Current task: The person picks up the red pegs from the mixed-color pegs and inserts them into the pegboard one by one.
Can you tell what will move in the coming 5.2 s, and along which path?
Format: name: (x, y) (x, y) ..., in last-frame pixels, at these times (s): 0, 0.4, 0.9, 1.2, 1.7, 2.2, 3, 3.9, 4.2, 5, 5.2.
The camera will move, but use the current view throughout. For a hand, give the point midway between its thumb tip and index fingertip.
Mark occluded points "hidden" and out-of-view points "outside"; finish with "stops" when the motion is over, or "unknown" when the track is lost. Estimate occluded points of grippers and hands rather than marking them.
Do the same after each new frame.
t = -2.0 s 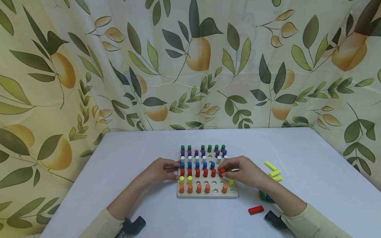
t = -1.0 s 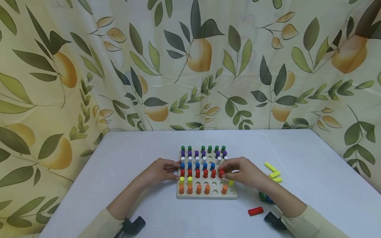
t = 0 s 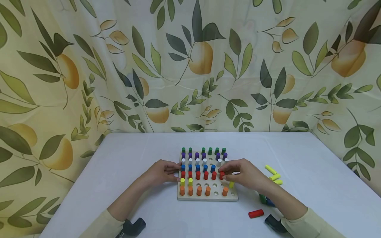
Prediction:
right hand: (226, 174) (228, 171) (233, 166) (236, 163) (244, 166) (250, 170) (260, 191) (257, 206) (256, 208) stops

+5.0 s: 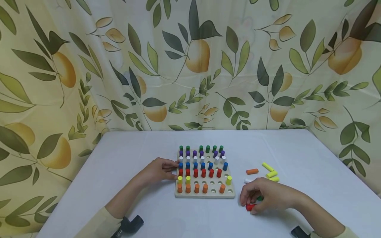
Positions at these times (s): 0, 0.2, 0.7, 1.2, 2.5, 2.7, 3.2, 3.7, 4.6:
red peg: (251, 207) (251, 206) (247, 199) (248, 198) (245, 184) (245, 183) (244, 181) (242, 174) (236, 171)
right hand: (252, 207) (251, 206) (250, 201) (250, 198) (248, 184) (248, 183) (247, 181) (246, 173) (241, 169)

